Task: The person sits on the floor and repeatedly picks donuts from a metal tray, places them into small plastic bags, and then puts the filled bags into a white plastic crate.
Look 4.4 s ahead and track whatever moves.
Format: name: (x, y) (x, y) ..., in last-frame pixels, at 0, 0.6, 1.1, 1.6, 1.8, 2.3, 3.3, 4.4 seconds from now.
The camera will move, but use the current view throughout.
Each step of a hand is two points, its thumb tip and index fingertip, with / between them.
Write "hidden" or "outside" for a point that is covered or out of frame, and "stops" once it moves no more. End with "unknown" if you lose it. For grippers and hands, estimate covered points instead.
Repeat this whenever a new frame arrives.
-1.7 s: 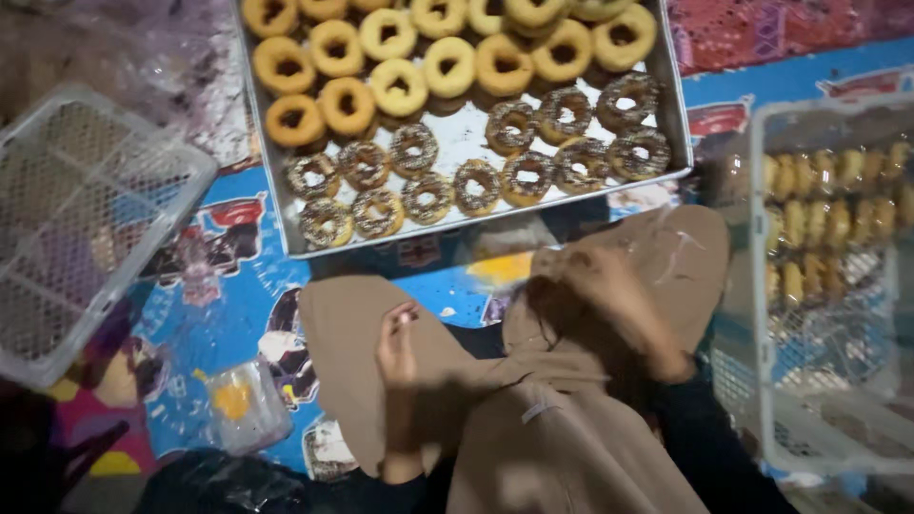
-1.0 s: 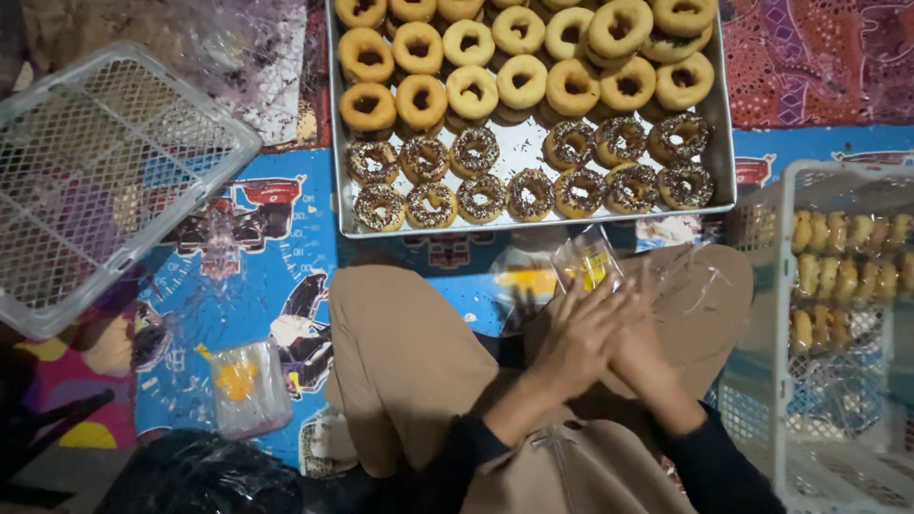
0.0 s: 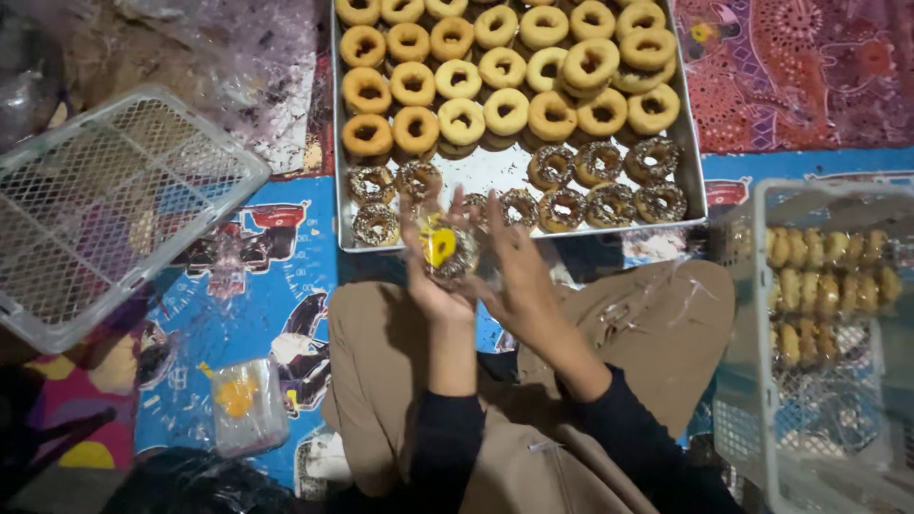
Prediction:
chocolate sprinkle donut: (450, 254) (496, 278) (549, 310) (448, 352) (424, 296) (453, 273) stops
chocolate sprinkle donut: (417, 181) (417, 181) (417, 181) (417, 181) (417, 181) (417, 181) (426, 167) (561, 313)
small clear bag with yellow logo: (446, 248) (493, 276) (542, 306) (447, 353) (423, 296) (453, 273) (453, 266) (453, 266)
small clear bag with yellow logo: hidden hidden hidden hidden hidden hidden (356, 245) (565, 314)
left hand: (412, 250)/(403, 204) (461, 289)/(441, 266) (543, 360)/(536, 351) (421, 289)/(432, 290) (409, 296)/(409, 302) (454, 281)/(445, 285) (309, 249)/(328, 237) (558, 346)/(550, 337)
right hand: (477, 287)/(509, 212) (500, 326)/(523, 274) (565, 371)/(560, 351) (567, 323)/(551, 283) (458, 303)/(457, 305) (525, 270)/(528, 255) (426, 191)/(449, 122) (586, 344)/(583, 313)

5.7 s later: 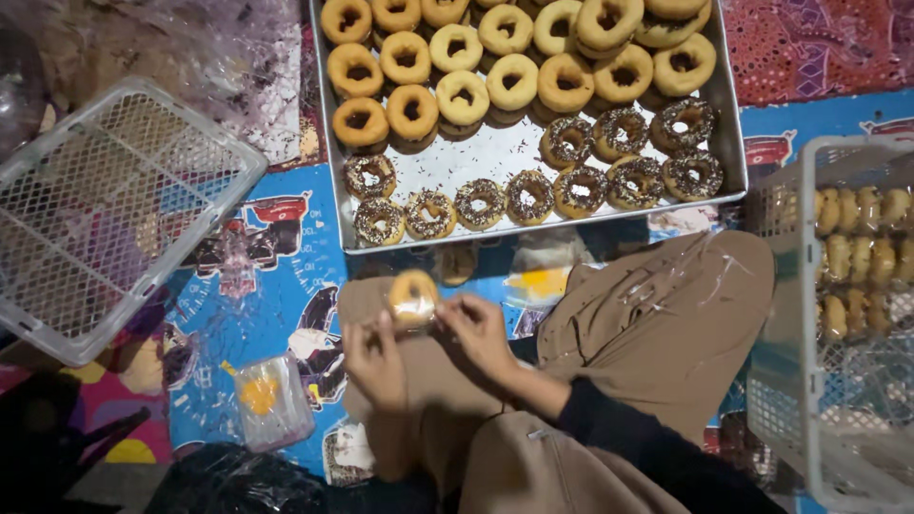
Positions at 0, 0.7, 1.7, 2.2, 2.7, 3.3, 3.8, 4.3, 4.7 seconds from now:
chocolate sprinkle donut: (454, 263) hidden hidden hidden hidden hidden hidden hidden (492, 283)
chocolate sprinkle donut: (413, 298) (455, 276) hidden hidden hidden hidden hidden hidden (496, 282)
chocolate sprinkle donut: (370, 177) (370, 177) (370, 177) (452, 279) (476, 299) (532, 333) (447, 322) (465, 287) (499, 277)
small clear bag with yellow logo: (454, 263) hidden hidden hidden hidden hidden hidden hidden (492, 283)
small clear bag with yellow logo: (413, 301) (455, 276) hidden hidden hidden hidden hidden hidden (497, 282)
small clear bag with yellow logo: hidden hidden (302, 308) (371, 247) (473, 298) (531, 331) (447, 318) (465, 286) (499, 277)
left hand: (384, 317)/(386, 323) (448, 268)/(443, 259) (260, 315)/(266, 298) (340, 261)/(340, 230) (431, 279)/(413, 249) (531, 378)/(518, 375) (421, 285)/(417, 289) (442, 291)/(436, 295) (487, 256)/(491, 263)
right hand: (442, 316)/(445, 325) (543, 266)/(546, 250) (397, 194)/(387, 154) (468, 290)/(478, 249) (486, 327)/(480, 304) (551, 378)/(552, 360) (486, 301)/(482, 277) (481, 294)/(492, 289) (497, 276)/(510, 259)

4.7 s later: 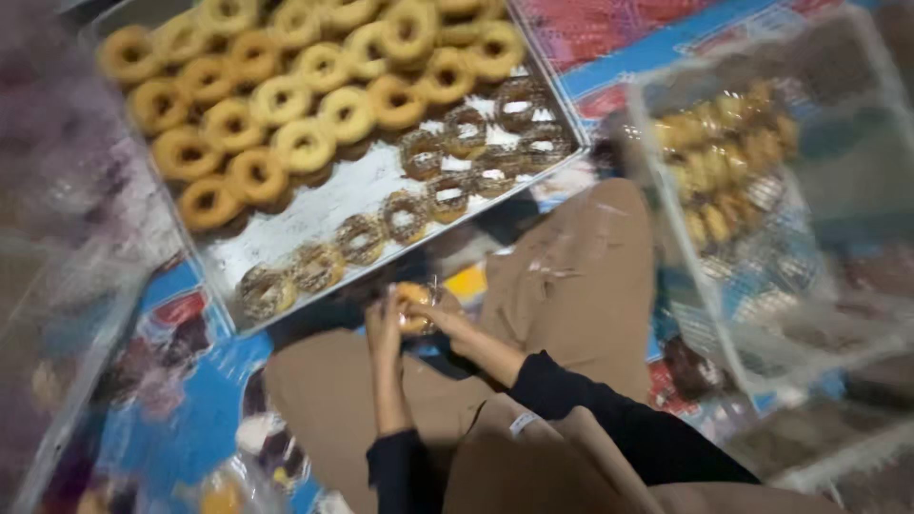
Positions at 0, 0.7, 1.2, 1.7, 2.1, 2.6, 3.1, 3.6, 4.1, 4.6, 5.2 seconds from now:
chocolate sprinkle donut: (414, 310) (762, 189) hidden hidden hidden hidden hidden hidden hidden hidden hidden
chocolate sprinkle donut: (414, 310) (762, 189) hidden hidden hidden hidden hidden hidden hidden hidden hidden
chocolate sprinkle donut: (414, 304) (762, 189) hidden hidden hidden hidden hidden hidden hidden hidden hidden
chocolate sprinkle donut: (358, 240) (358, 240) (358, 240) (358, 240) (358, 240) (383, 306) (323, 323) (451, 399) (430, 348) (349, 363) (388, 295)
small clear bag with yellow logo: (414, 310) (762, 189) hidden hidden hidden hidden hidden hidden hidden hidden hidden
small clear bag with yellow logo: (414, 310) (762, 189) hidden hidden hidden hidden hidden hidden hidden hidden hidden
small clear bag with yellow logo: (414, 304) (762, 189) hidden hidden hidden hidden hidden hidden hidden hidden hidden
small clear bag with yellow logo: hidden hidden hidden hidden (274, 353) (282, 307) (272, 358) (441, 422) (422, 364) (346, 366) (387, 296)
left hand: (396, 288)/(404, 292) (432, 315)/(444, 292) (375, 359)/(394, 344) (481, 309)/(483, 290) (237, 348)/(245, 328) (251, 316)/(252, 292) (282, 331)/(229, 281) (396, 330)/(407, 312) (412, 404)/(403, 400) (331, 367)/(329, 385) (404, 286)/(389, 289)
right hand: (409, 305)/(420, 283) (752, 174)/(774, 162) (445, 270)/(441, 259) (491, 325)/(477, 306) (380, 268)/(356, 238) (405, 323)/(401, 277) (366, 346)/(349, 290) (431, 362)/(418, 350) (475, 333)/(452, 325) (373, 339)/(380, 350) (452, 269)/(450, 266)

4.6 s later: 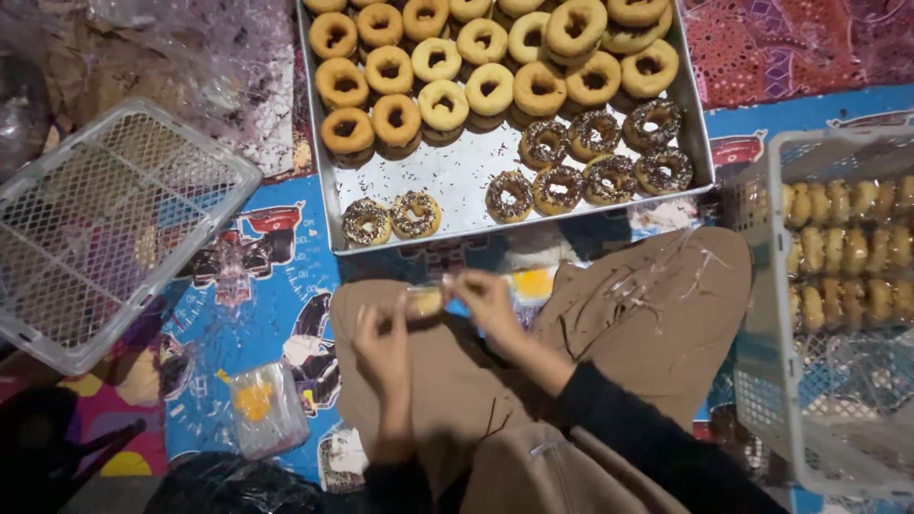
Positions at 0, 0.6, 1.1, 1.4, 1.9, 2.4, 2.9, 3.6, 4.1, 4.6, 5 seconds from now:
chocolate sprinkle donut: (423, 303) (467, 259) (462, 266) (458, 271) (458, 271) (458, 271) (458, 271) (458, 271) hidden hidden hidden
chocolate sprinkle donut: (416, 216) (416, 216) (416, 216) (414, 215) (433, 237) (552, 347) (494, 325) (431, 308) (454, 272) stops
chocolate sprinkle donut: (366, 223) (366, 223) (366, 223) (366, 223) (366, 223) (366, 223) (366, 223) (366, 223) (366, 223) (366, 223) (447, 261)
small clear bag with yellow logo: (423, 303) (467, 258) (462, 266) (458, 271) (458, 271) (458, 271) (458, 271) (458, 271) hidden hidden hidden
small clear bag with yellow logo: hidden hidden (428, 285) (335, 253) (428, 231) (552, 342) (495, 326) (431, 308) (454, 272) stops
small clear bag with yellow logo: hidden hidden hidden hidden hidden hidden hidden hidden (528, 262) (292, 282) (353, 244)
left hand: (406, 301)/(398, 317) (482, 256)/(467, 255) (389, 289)/(395, 269) (294, 258)/(307, 244) (411, 234)/(385, 189) (501, 282)/(495, 275) (477, 343)/(473, 337) (417, 315)/(411, 324) (539, 272)/(532, 265) (247, 288)/(262, 273) (327, 256)/(322, 227)
right hand: (448, 291)/(449, 304) (529, 257)/(527, 253) (470, 323)/(446, 285) (441, 224)/(425, 187) (478, 266)/(465, 215) (551, 284)/(536, 258) (592, 283)/(582, 265) (499, 285)/(510, 288) (554, 294)/(543, 281) (392, 215)/(362, 181) (449, 280)/(460, 234)

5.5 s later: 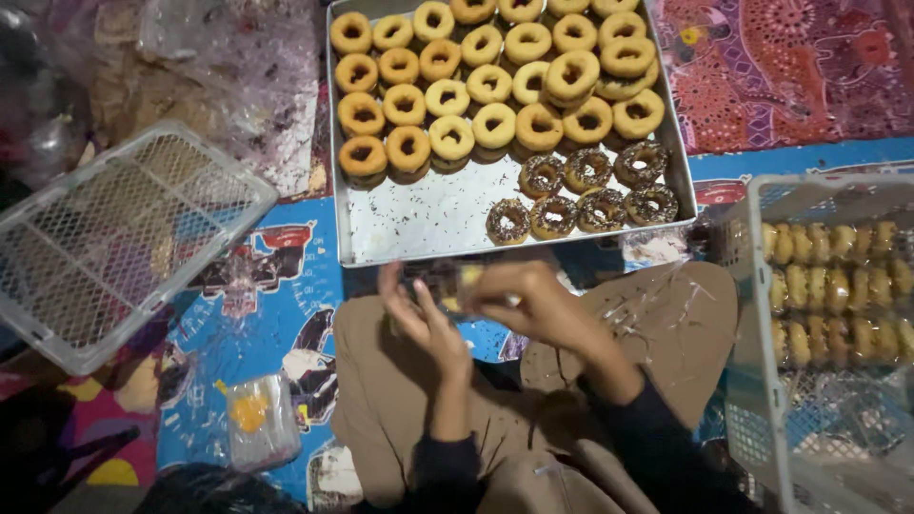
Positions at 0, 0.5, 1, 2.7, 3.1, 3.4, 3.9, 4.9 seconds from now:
chocolate sprinkle donut: hidden hidden hidden (831, 332) (822, 377) hidden hidden hidden
chocolate sprinkle donut: (454, 285) (454, 285) hidden (818, 336) (820, 380) hidden hidden hidden
chocolate sprinkle donut: (457, 288) (516, 294) (428, 307) (814, 338) (820, 381) hidden hidden hidden
chocolate sprinkle donut: (507, 221) (507, 221) (507, 221) (507, 221) (507, 221) (507, 221) (507, 221) (455, 243)
small clear bag with yellow logo: hidden hidden hidden (831, 332) (822, 377) hidden hidden hidden
small clear bag with yellow logo: (454, 285) (454, 285) hidden (818, 336) (820, 380) hidden hidden hidden
small clear bag with yellow logo: (453, 288) (515, 294) (428, 305) (810, 339) (819, 382) hidden hidden hidden
small clear bag with yellow logo: hidden hidden hidden hidden hidden hidden (558, 279) (438, 231)
left hand: (428, 271)/(415, 250) (500, 319)/(489, 313) (404, 285)/(404, 286) (566, 381)/(543, 305) (491, 340)/(490, 317) (486, 337)/(484, 323) (571, 317)/(564, 301) (394, 233)/(388, 198)
right hand: (473, 304)/(466, 288) (512, 338)/(504, 323) (464, 304)/(458, 286) (774, 362)/(827, 332) (796, 350)/(812, 356) (546, 293)/(553, 284) (566, 324)/(557, 306) (460, 268)/(470, 214)

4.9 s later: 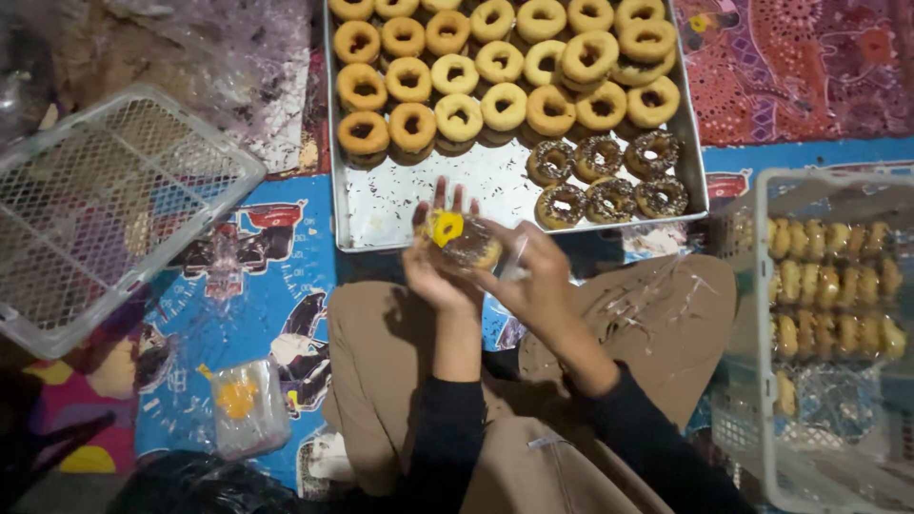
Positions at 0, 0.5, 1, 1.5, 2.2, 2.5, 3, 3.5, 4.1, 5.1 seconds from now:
chocolate sprinkle donut: (468, 248) (515, 350) (544, 345) (429, 321) (465, 285) (465, 285) (465, 285) hidden hidden hidden
chocolate sprinkle donut: (551, 163) (551, 163) (551, 163) (551, 163) (551, 163) (551, 163) (520, 221) (464, 249) (517, 301) (463, 288)
small clear bag with yellow logo: (457, 238) (518, 352) (549, 345) (430, 320) (465, 285) (465, 285) (465, 285) hidden hidden hidden
small clear bag with yellow logo: hidden hidden hidden hidden (537, 274) (501, 275) (418, 228) (439, 238) (519, 302) (464, 288)
left hand: (406, 236)/(398, 198) (485, 295)/(470, 280) (509, 372)/(510, 366) (409, 324)/(402, 332) (546, 282)/(543, 284) (469, 262)/(475, 248) (384, 218)/(397, 200) (435, 236)/(395, 210) (510, 335)/(503, 333) (444, 298)/(437, 301)
right hand: (476, 277)/(490, 222) (515, 321)/(505, 303) (560, 325)/(558, 302) (448, 322)/(448, 328) (547, 303)/(540, 295) (521, 313)/(521, 271) (522, 247)/(538, 197) (484, 264)/(486, 235) (526, 350)/(521, 334) (527, 278)/(536, 269)

